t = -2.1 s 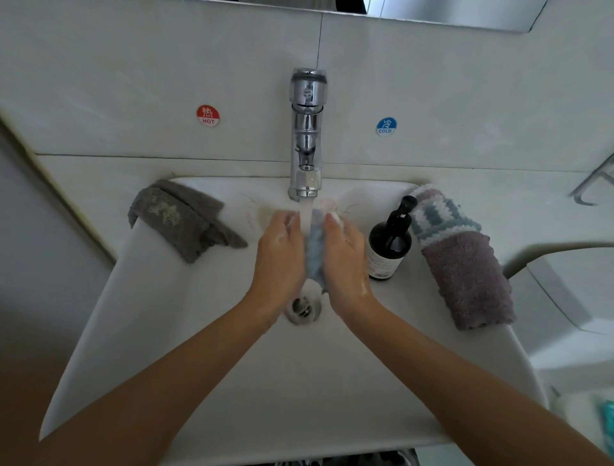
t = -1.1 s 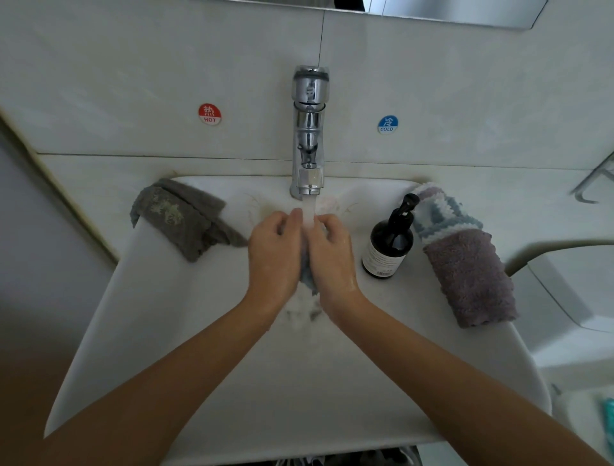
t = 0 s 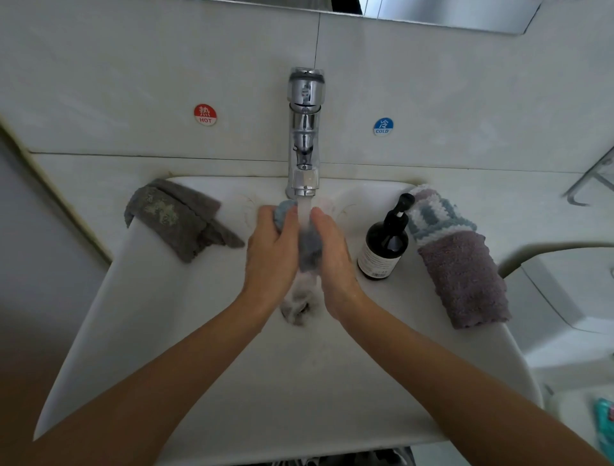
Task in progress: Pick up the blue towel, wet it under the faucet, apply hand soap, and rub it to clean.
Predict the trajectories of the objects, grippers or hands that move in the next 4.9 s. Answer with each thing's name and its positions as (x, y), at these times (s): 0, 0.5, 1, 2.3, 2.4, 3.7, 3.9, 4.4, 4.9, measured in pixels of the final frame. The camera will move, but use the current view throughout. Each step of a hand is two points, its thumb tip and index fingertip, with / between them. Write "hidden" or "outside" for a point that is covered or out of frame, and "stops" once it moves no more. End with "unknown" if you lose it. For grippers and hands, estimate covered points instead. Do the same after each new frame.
left hand: (290, 203)/(293, 214) (293, 208)/(303, 238) (297, 197)/(297, 214) (308, 208)/(315, 207) (301, 204)/(314, 219) (290, 210)/(291, 208) (313, 213)/(302, 210) (291, 210)/(303, 229) (299, 217)/(297, 223)
right hand: (305, 209)/(292, 215) (306, 214)/(299, 240) (313, 227)/(308, 220) (312, 205)/(300, 216) (308, 204)/(297, 229) (322, 209)/(320, 201) (322, 209)/(309, 215) (303, 219)/(292, 243) (312, 207)/(316, 211)

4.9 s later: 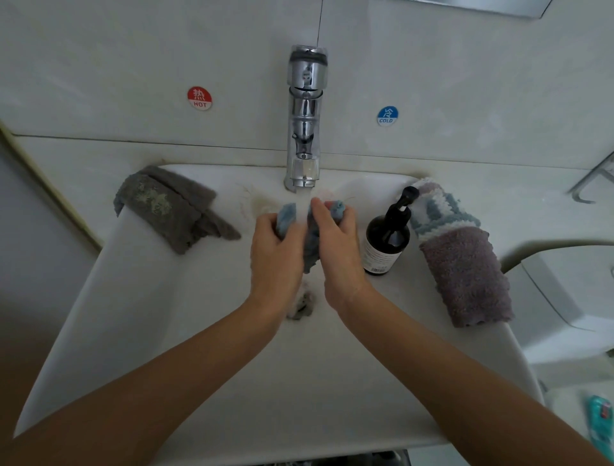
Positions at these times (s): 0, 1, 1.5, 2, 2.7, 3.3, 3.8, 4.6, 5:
small blue towel: (309, 233) (297, 230) (303, 243) (300, 251) (312, 241) (289, 235) (301, 230) (309, 233) (306, 233)
left hand: (297, 209)/(295, 215) (276, 198)/(269, 189) (295, 205)/(297, 214) (285, 203)/(300, 232) (278, 209)/(292, 203) (258, 188)/(282, 210) (306, 198)/(291, 198) (301, 193)/(300, 213) (289, 191)/(299, 214)
right hand: (311, 199)/(316, 203) (304, 205)/(302, 199) (305, 203)/(286, 226) (296, 202)/(280, 223) (319, 192)/(314, 209) (292, 206)/(303, 196) (312, 196)/(292, 224) (306, 204)/(311, 204) (301, 231)/(302, 207)

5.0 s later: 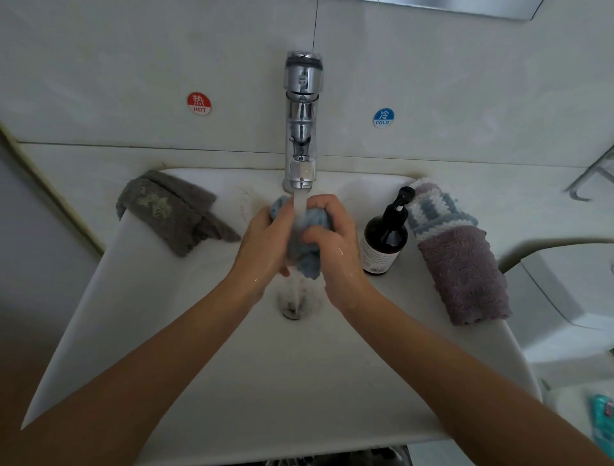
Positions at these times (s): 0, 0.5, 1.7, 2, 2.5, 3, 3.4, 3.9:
small blue towel: (304, 233) (299, 224) (311, 231) (317, 229) (299, 239) (296, 242) (302, 247) (303, 223)
left hand: (287, 193)/(298, 215) (292, 240)/(289, 189) (310, 206)/(292, 203) (309, 215)/(303, 211) (263, 208)/(270, 198) (284, 209)/(292, 227) (282, 209)/(302, 241) (291, 193)/(298, 215)
right hand: (299, 232)/(299, 208) (303, 205)/(298, 206) (315, 201)/(299, 220) (326, 207)/(317, 204) (303, 205)/(293, 227) (295, 211)/(278, 226) (300, 220)/(285, 237) (312, 212)/(308, 222)

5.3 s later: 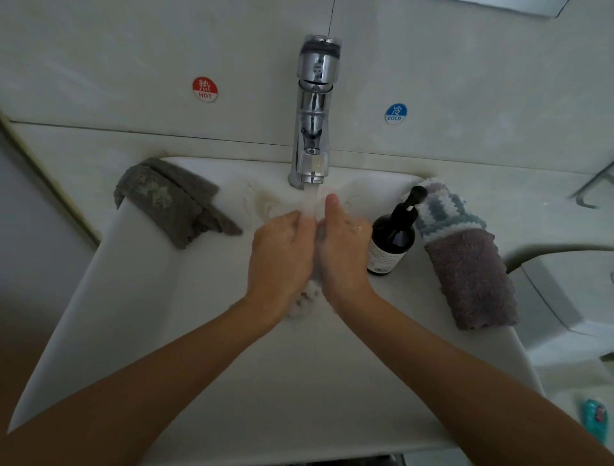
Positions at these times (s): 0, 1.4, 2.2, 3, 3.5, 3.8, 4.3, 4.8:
small blue towel: (318, 246) (296, 234) (300, 232) (310, 234) (305, 235) (312, 233) (310, 223) (316, 223)
left hand: (305, 207)/(316, 241) (279, 192)/(289, 212) (279, 200)/(291, 205) (297, 204)/(294, 211) (287, 195)/(302, 217) (298, 210)/(313, 239) (296, 185)/(297, 205) (312, 213)/(307, 193)
right hand: (328, 195)/(324, 231) (295, 197)/(295, 203) (302, 206)/(294, 212) (324, 204)/(308, 215) (298, 199)/(294, 210) (315, 212)/(305, 233) (316, 205)/(313, 206) (320, 193)/(304, 212)

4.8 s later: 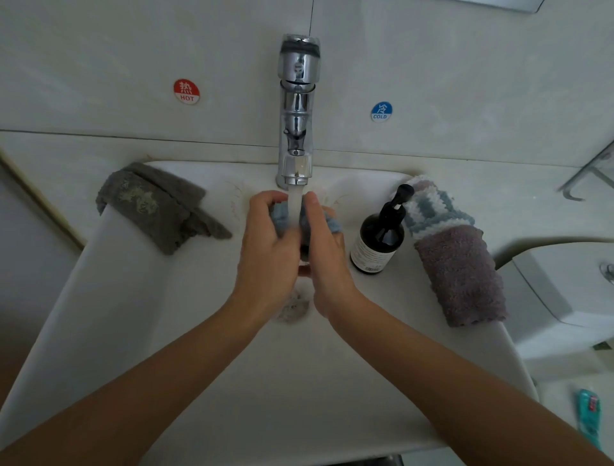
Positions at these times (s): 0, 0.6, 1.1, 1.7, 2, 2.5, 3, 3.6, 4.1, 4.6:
small blue towel: (303, 225) (301, 238) (299, 241) (298, 231) (301, 249) (305, 241) (293, 258) (295, 253) (297, 233) (300, 243)
left hand: (298, 215)/(292, 195) (288, 202)/(298, 231) (287, 211)/(296, 239) (289, 203)/(292, 208) (290, 208)/(305, 245) (315, 206)/(308, 226) (305, 238)/(293, 263) (310, 230)/(297, 241) (297, 198)/(285, 197) (292, 213)/(308, 236)
right hand: (305, 194)/(291, 213) (297, 200)/(290, 232) (299, 211)/(291, 232) (290, 199)/(288, 217) (300, 202)/(294, 237) (322, 191)/(286, 216) (344, 68)/(340, 47) (296, 139)/(318, 86) (296, 198)/(285, 202) (306, 210)/(297, 242)

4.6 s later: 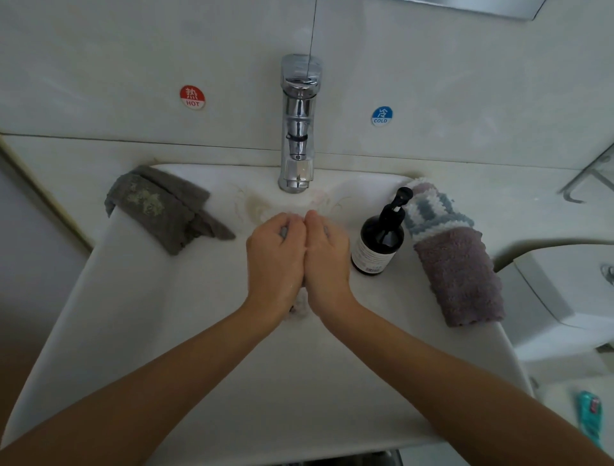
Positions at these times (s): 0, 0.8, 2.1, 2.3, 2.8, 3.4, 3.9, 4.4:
small blue towel: (301, 244) (299, 231) (305, 227) (319, 228) (310, 235) (307, 227) (323, 229) (336, 243)
left hand: (294, 215)/(310, 237) (290, 226)/(297, 201) (303, 206)/(296, 199) (304, 206)/(307, 199) (300, 201)/(313, 239) (294, 183)/(294, 222) (340, 240)/(311, 217) (289, 208)/(289, 216)
right hand: (308, 212)/(299, 243) (313, 204)/(304, 218) (311, 200)/(306, 209) (324, 211)/(318, 213) (309, 209)/(308, 237) (355, 182)/(320, 206) (333, 166)/(365, 215) (315, 189)/(359, 220)

